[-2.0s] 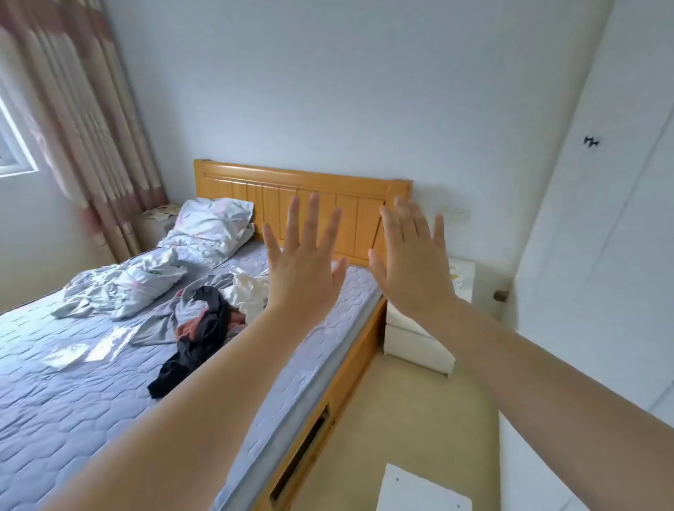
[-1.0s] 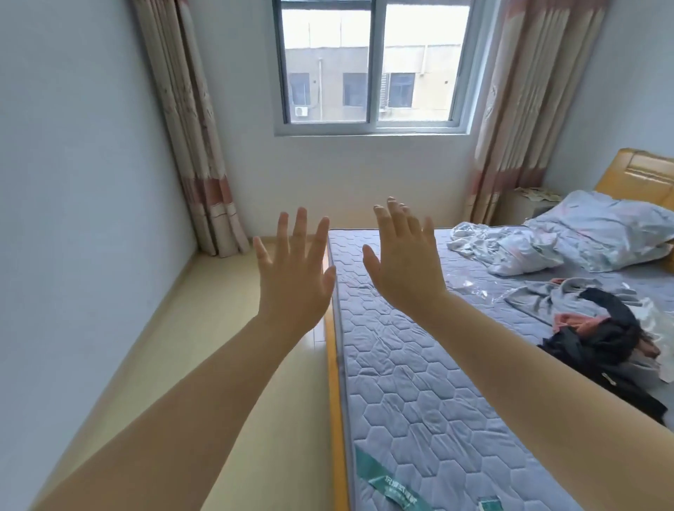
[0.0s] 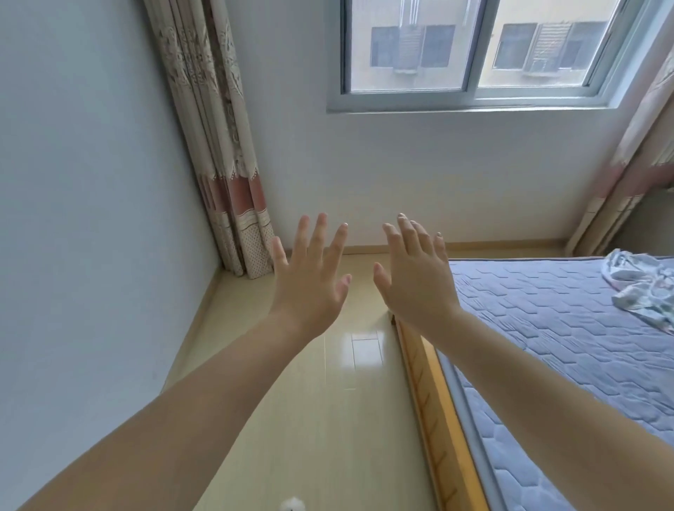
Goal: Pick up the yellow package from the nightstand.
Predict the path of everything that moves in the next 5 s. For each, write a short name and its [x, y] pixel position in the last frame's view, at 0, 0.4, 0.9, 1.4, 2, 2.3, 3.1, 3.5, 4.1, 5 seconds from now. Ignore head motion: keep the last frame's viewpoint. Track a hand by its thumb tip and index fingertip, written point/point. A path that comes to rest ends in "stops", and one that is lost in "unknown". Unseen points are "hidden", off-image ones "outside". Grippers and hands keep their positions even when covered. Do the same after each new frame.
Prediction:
left hand: [347, 273]/[341, 223] [329, 192]/[329, 166] [376, 151]/[377, 135] [408, 134]/[413, 122] [485, 132]/[494, 122] [539, 126]/[550, 117] [663, 128]/outside outside outside outside
right hand: [377, 264]/[389, 226] [351, 179]/[362, 170] [386, 154]/[394, 145] [416, 138]/[427, 132] [493, 130]/[507, 127] [547, 127]/[562, 123] [671, 127]/outside outside outside outside

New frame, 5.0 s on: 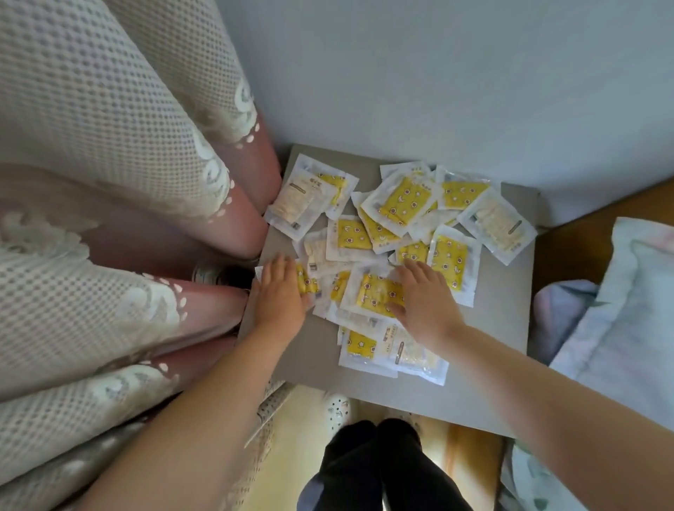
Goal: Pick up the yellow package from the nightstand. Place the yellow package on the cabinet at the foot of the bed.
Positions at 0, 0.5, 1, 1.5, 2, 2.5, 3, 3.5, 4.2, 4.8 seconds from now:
yellow packet stack: [299, 280] [298, 307] [387, 296] [357, 298] [335, 307] [346, 343] [357, 354] [375, 346] [403, 435] outside
yellow packet stack: [451, 262] [451, 262] [451, 262] [449, 264] [469, 267] [415, 351] [412, 354] [460, 330] [532, 484] outside
left hand: [309, 292]/[289, 255] [301, 295]/[298, 297] [375, 284]/[381, 277] [355, 303]/[355, 280] [337, 305]/[338, 288] [346, 340]/[341, 327] [357, 351]/[352, 339] [374, 339]/[371, 322] [416, 433]/[414, 387] outside
right hand: [386, 298]/[395, 262] [395, 291]/[413, 290] [390, 300]/[397, 297] [446, 255]/[482, 269] [460, 271]/[470, 267] [414, 349]/[425, 329] [412, 352]/[425, 342] [453, 323]/[466, 324] [517, 487]/[525, 476] outside

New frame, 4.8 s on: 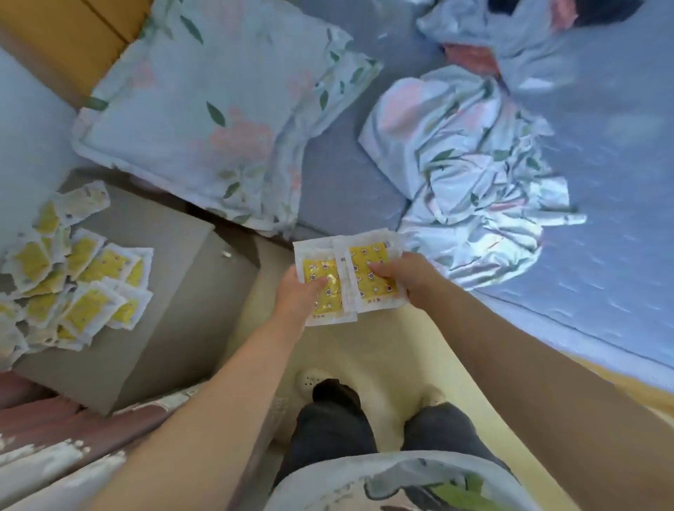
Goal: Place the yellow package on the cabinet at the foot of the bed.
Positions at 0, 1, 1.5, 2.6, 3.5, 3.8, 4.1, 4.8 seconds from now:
yellow packet stack: [323, 283] outside outside outside outside outside outside outside
yellow packet stack: [374, 271] outside outside outside outside outside outside outside
left hand: [325, 277]/[320, 265] outside outside outside outside outside outside outside
right hand: [364, 270]/[371, 267] outside outside outside outside outside outside outside

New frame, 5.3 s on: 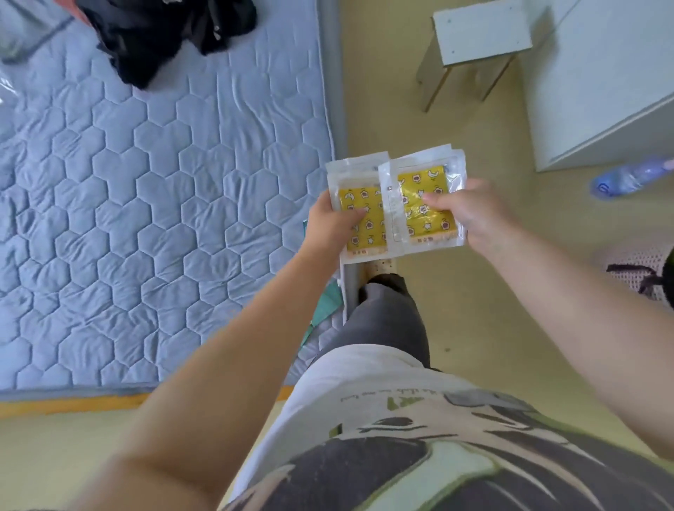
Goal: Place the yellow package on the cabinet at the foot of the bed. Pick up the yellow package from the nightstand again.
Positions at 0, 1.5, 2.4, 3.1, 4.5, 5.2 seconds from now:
yellow packet stack: [360, 212] outside outside outside hidden hidden
yellow packet stack: [427, 202] outside outside outside hidden hidden
left hand: [364, 214]/[360, 196] outside outside outside unknown
right hand: [415, 192]/[427, 190] outside outside outside unknown

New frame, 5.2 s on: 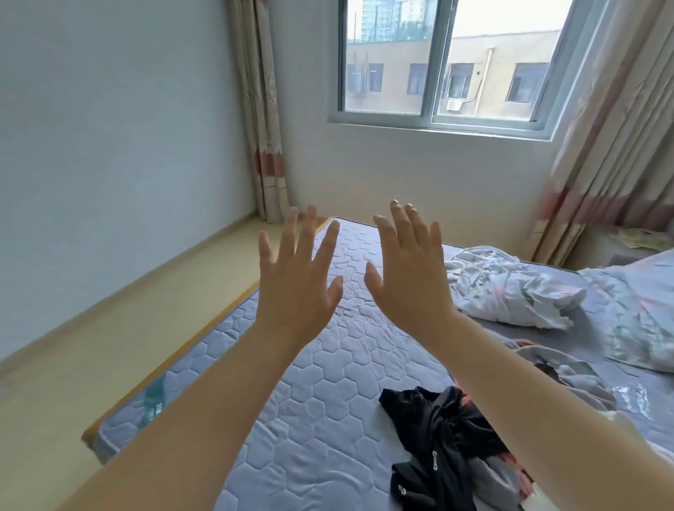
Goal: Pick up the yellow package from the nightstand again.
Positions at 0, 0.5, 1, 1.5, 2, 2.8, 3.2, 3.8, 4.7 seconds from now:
left hand: [336, 278]/[328, 225] [152, 237]/[141, 194] [12, 208]/[2, 168] [30, 173]/[28, 145] [61, 153]/[60, 129] [191, 131]/[192, 115] [236, 131]/[239, 118] [299, 118]/[303, 108] [388, 110]/[394, 101]
right hand: [372, 270]/[383, 224] [188, 239]/[194, 201] [49, 212]/[55, 179] [60, 184]/[66, 161] [79, 161]/[85, 144] [199, 128]/[206, 118] [240, 124]/[247, 118] [301, 115]/[309, 114] [389, 106]/[398, 105]

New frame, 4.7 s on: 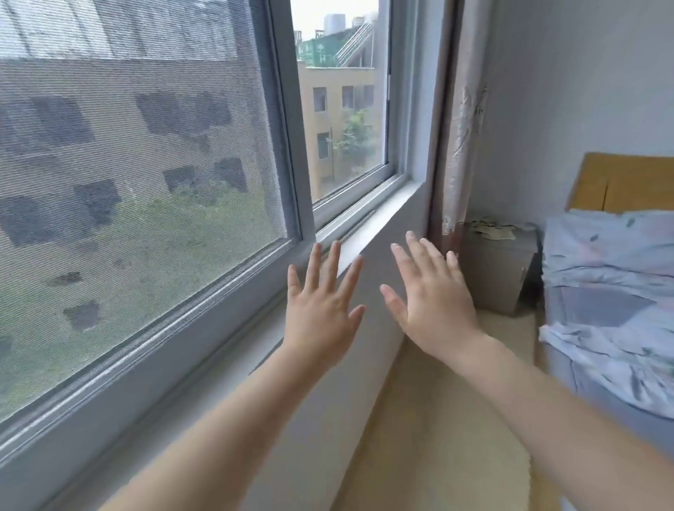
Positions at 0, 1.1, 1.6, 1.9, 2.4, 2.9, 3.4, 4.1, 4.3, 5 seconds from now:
yellow packet with printed back: hidden [525, 226] [525, 226] [525, 226] [525, 226] [523, 226] [522, 227] [523, 239] [524, 235] [505, 229]
left hand: [366, 299]/[358, 247] [517, 178]/[518, 159] [535, 162]/[534, 148] [535, 172]/[533, 161] [515, 202]/[509, 197] [496, 232]/[486, 228] [494, 230]/[484, 227] [486, 230]/[485, 227] [488, 225]/[486, 225] [496, 236]/[485, 234]
right hand: [384, 285]/[398, 254] [527, 175]/[538, 168] [547, 159]/[554, 152] [544, 171]/[549, 166] [525, 202]/[528, 202] [523, 226]/[527, 223] [526, 224]/[525, 224] [519, 233]/[521, 235] [522, 230]/[523, 230] [505, 225]/[510, 224]

